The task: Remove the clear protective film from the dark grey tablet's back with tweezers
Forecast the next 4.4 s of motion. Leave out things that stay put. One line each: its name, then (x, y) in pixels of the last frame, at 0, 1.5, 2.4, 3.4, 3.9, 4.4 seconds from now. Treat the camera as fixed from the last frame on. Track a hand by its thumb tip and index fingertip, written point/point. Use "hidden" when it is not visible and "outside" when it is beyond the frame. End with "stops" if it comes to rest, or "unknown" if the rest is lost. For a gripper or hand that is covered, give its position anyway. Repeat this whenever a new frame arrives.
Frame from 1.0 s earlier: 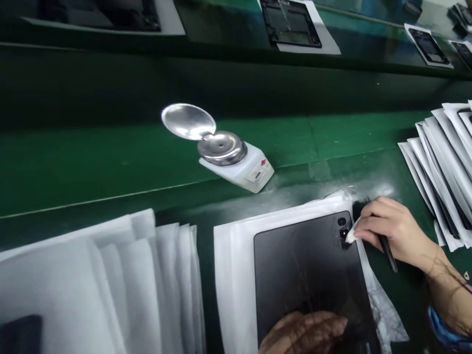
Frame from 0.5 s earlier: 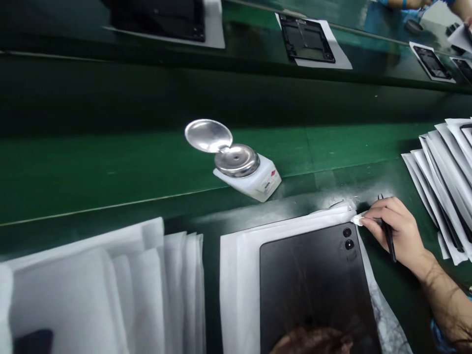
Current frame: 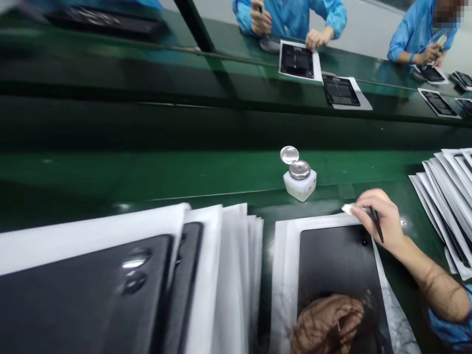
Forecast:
white cleaning wipe: (347, 208) (310, 168) stops
black tweezers: (376, 222) (414, 315) (409, 316) (411, 321) (411, 320) (413, 285)
clear plastic film sheet: hidden (380, 353) (373, 346) (373, 348) (375, 347) (369, 336)
right hand: (353, 207)/(353, 212) (371, 311)/(379, 320) (369, 311)/(367, 315) (370, 316)/(369, 323) (371, 315)/(366, 318) (423, 295)/(386, 284)

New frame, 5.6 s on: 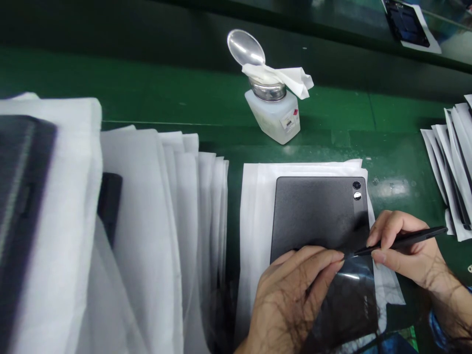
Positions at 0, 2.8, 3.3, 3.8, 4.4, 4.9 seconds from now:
black tweezers: (402, 241) (408, 178) (395, 277) (423, 242) (408, 248) (402, 277)
right hand: (370, 256)/(383, 255) (389, 177)/(394, 179) (357, 267)/(349, 243) (437, 257)/(399, 224) (374, 269)/(385, 267) (371, 265)/(356, 262)

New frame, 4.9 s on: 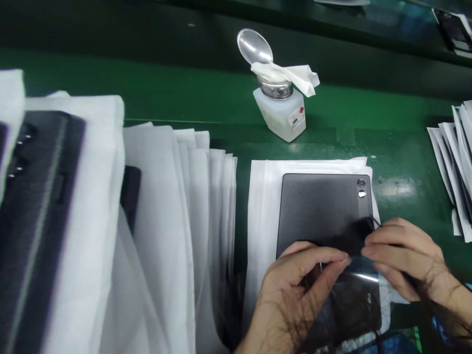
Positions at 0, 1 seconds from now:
left hand: (338, 263)/(348, 262) (342, 254)/(352, 265)
right hand: (375, 261)/(359, 257) (364, 266)/(346, 251)

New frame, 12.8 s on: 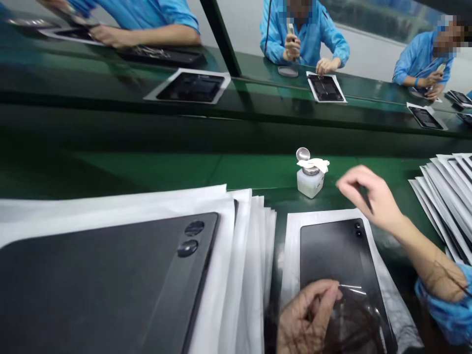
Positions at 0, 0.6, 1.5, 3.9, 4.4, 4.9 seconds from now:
black tweezers: (366, 198) (398, 299) (395, 265) (385, 218) (385, 217) (399, 227)
right hand: (339, 188)/(337, 197) (363, 294)/(367, 303) (374, 286)/(384, 280) (365, 218)/(374, 222) (364, 217)/(373, 222) (380, 224)/(378, 223)

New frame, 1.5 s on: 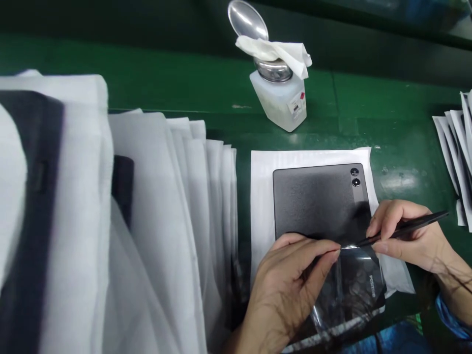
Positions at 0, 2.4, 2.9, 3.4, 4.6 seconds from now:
black tweezers: (402, 229) (394, 166) (395, 165) (415, 179) (402, 238)
right hand: (369, 250)/(383, 245) (365, 165)/(376, 171) (365, 162)/(376, 171) (387, 173)/(384, 172) (372, 256)/(382, 252)

